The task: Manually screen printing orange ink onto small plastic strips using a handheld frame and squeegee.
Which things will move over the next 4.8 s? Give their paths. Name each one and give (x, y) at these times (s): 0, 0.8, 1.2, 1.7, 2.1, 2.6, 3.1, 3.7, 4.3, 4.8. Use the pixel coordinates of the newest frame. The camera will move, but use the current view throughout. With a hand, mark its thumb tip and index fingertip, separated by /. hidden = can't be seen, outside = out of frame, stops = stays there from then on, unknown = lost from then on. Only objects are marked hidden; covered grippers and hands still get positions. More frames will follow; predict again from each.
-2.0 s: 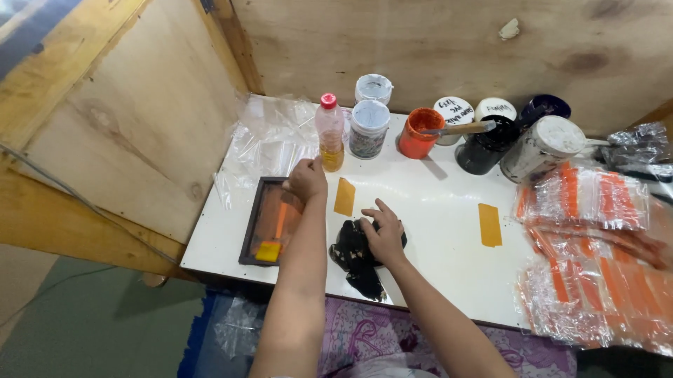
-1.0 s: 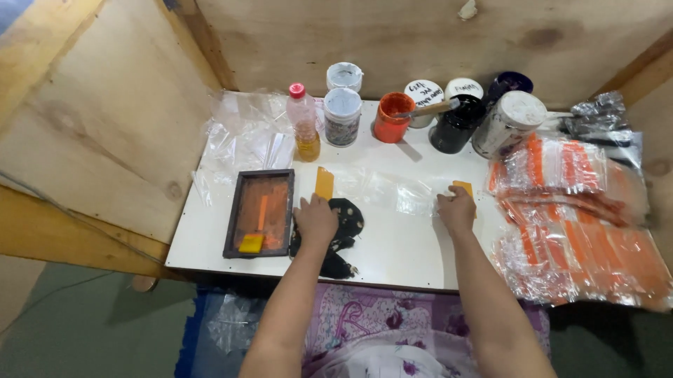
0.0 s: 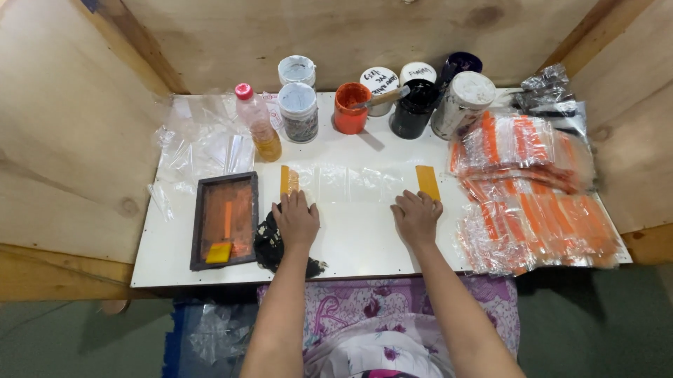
clear plastic strip: (357, 186) (362, 195) (365, 204) (362, 198) (361, 187) (361, 186) (358, 187) stops
left hand: (314, 205)/(302, 195) (322, 210)/(321, 208) (314, 182)/(313, 182) (308, 187)/(295, 178) (310, 179)/(290, 162) (340, 220)/(326, 205) (332, 216)/(316, 206) (327, 213)/(311, 208) (324, 212)/(309, 205) (324, 211)/(307, 200)
right hand: (394, 205)/(397, 202) (414, 202)/(413, 198) (428, 175)/(430, 168) (411, 191)/(419, 180) (416, 179)/(431, 165) (392, 213)/(403, 201) (393, 207)/(404, 200) (397, 207)/(410, 201) stops

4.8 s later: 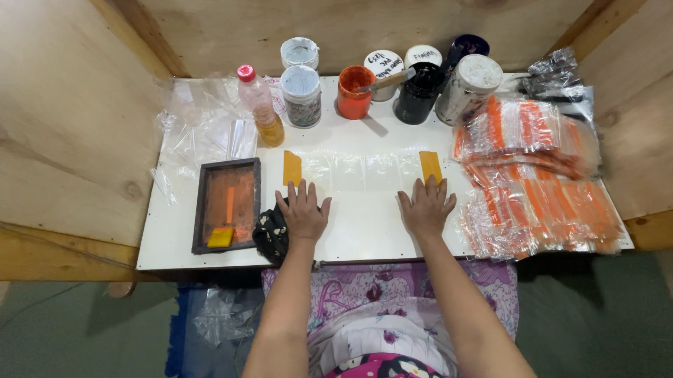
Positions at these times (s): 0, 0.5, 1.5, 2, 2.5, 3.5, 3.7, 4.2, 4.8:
left hand: (330, 198)/(312, 186) (349, 172)/(334, 155) (352, 176)/(337, 161) stops
right hand: (401, 192)/(417, 184) (355, 177)/(366, 161) (412, 163)/(414, 163) (420, 157)/(422, 155) (438, 153)/(438, 150) (426, 156)/(427, 152) (426, 157)/(429, 148) (444, 152)/(446, 147) (379, 177)/(395, 160)

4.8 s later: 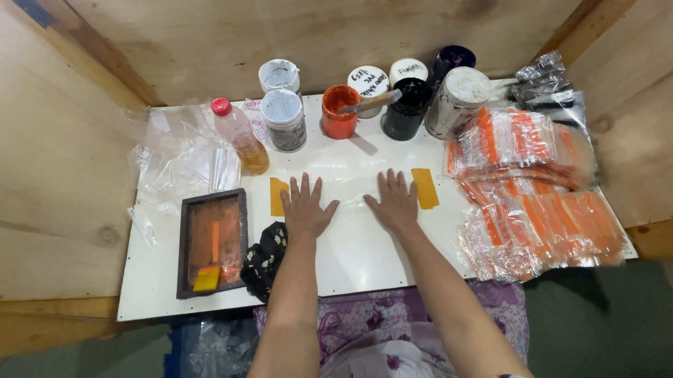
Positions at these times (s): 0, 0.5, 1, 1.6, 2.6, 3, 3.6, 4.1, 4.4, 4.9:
clear plastic strip: (351, 193) (349, 194) (335, 197) stops
wooden screen printing frame: (213, 243) (213, 243) (213, 243) (213, 243) (218, 220) (348, 192) (392, 191) stops
yellow squeegee: (206, 279) (206, 279) (206, 279) (206, 279) (213, 260) (344, 225) (389, 220) stops
left hand: (337, 199)/(319, 181) (331, 198)/(318, 185) (327, 210)/(312, 199) (226, 239)/(214, 229) (185, 253)/(182, 247) (341, 242)/(310, 214) (370, 239)/(365, 212) (367, 221)/(369, 223) (371, 218)/(370, 219) (382, 211)/(378, 216)
right hand: (364, 195)/(380, 175) (391, 195)/(400, 192) (394, 201)/(406, 189) (286, 227)/(283, 220) (249, 251)/(250, 223) (386, 212)/(385, 198) (422, 213)/(429, 198) (397, 213)/(392, 211) (397, 215)/(393, 217) (398, 214)/(395, 219)

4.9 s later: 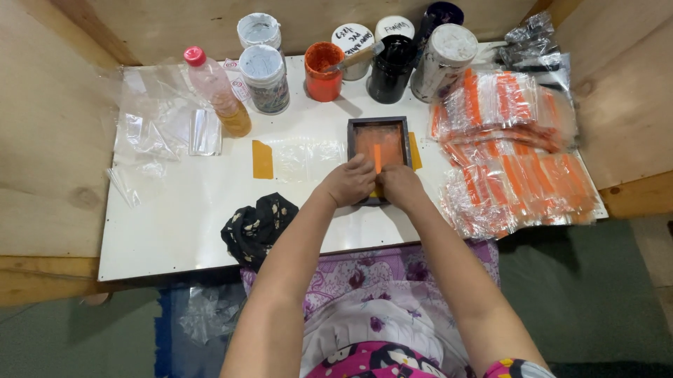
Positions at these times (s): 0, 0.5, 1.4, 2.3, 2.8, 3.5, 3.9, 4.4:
left hand: (371, 179)/(368, 185) (370, 179)/(360, 182) (368, 177)/(360, 176) (376, 183)/(363, 179) (390, 176)/(378, 174) (370, 214)/(367, 195) (371, 209)/(370, 196) (367, 195)/(366, 190)
right hand: (387, 182)/(384, 187) (388, 180)/(381, 182) (385, 184)/(383, 177) (384, 184)/(381, 181) (395, 185)/(394, 179) (396, 202)/(395, 194) (396, 199)/(391, 193) (395, 192)/(386, 195)

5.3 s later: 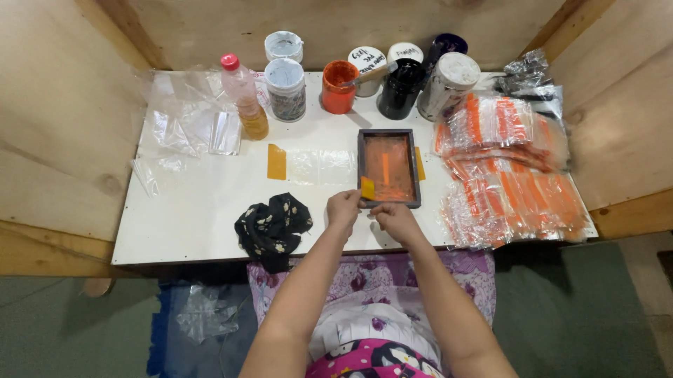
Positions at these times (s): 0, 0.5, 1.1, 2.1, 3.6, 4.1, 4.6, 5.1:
yellow squeegee: (367, 188) (368, 191) (368, 191) hidden (382, 190) (342, 173) (343, 179) (343, 185)
black floral cloth: (272, 229) (273, 231) (283, 227) (308, 217) (305, 227) (297, 225) stops
left hand: (357, 193)/(357, 194) (280, 214)/(278, 211) (328, 197)/(328, 196) (377, 188)/(373, 172) (370, 191)/(371, 190) (339, 184)/(335, 182) (341, 193)/(343, 193) (339, 196)/(341, 197)
right hand: (380, 218)/(371, 213) (377, 181)/(371, 174) (369, 184)/(360, 189) (386, 181)/(381, 161) (382, 188)/(379, 175) (370, 211)/(365, 206) (357, 191)/(356, 179) (367, 187)/(361, 184)

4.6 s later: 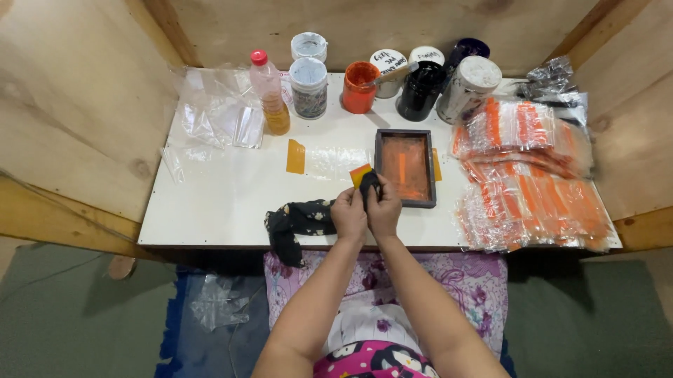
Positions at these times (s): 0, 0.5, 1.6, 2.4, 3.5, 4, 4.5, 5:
left hand: (358, 189)/(360, 189) (356, 191)/(358, 192) (351, 188)/(353, 188) (352, 188)/(353, 189) (351, 177)/(364, 189) stops
right hand: (374, 187)/(373, 176) (384, 184)/(379, 180) (357, 187)/(351, 176) (358, 189)/(353, 178) (360, 191)/(359, 175) (362, 188)/(357, 174) (356, 189)/(351, 176) (376, 185)/(372, 172)

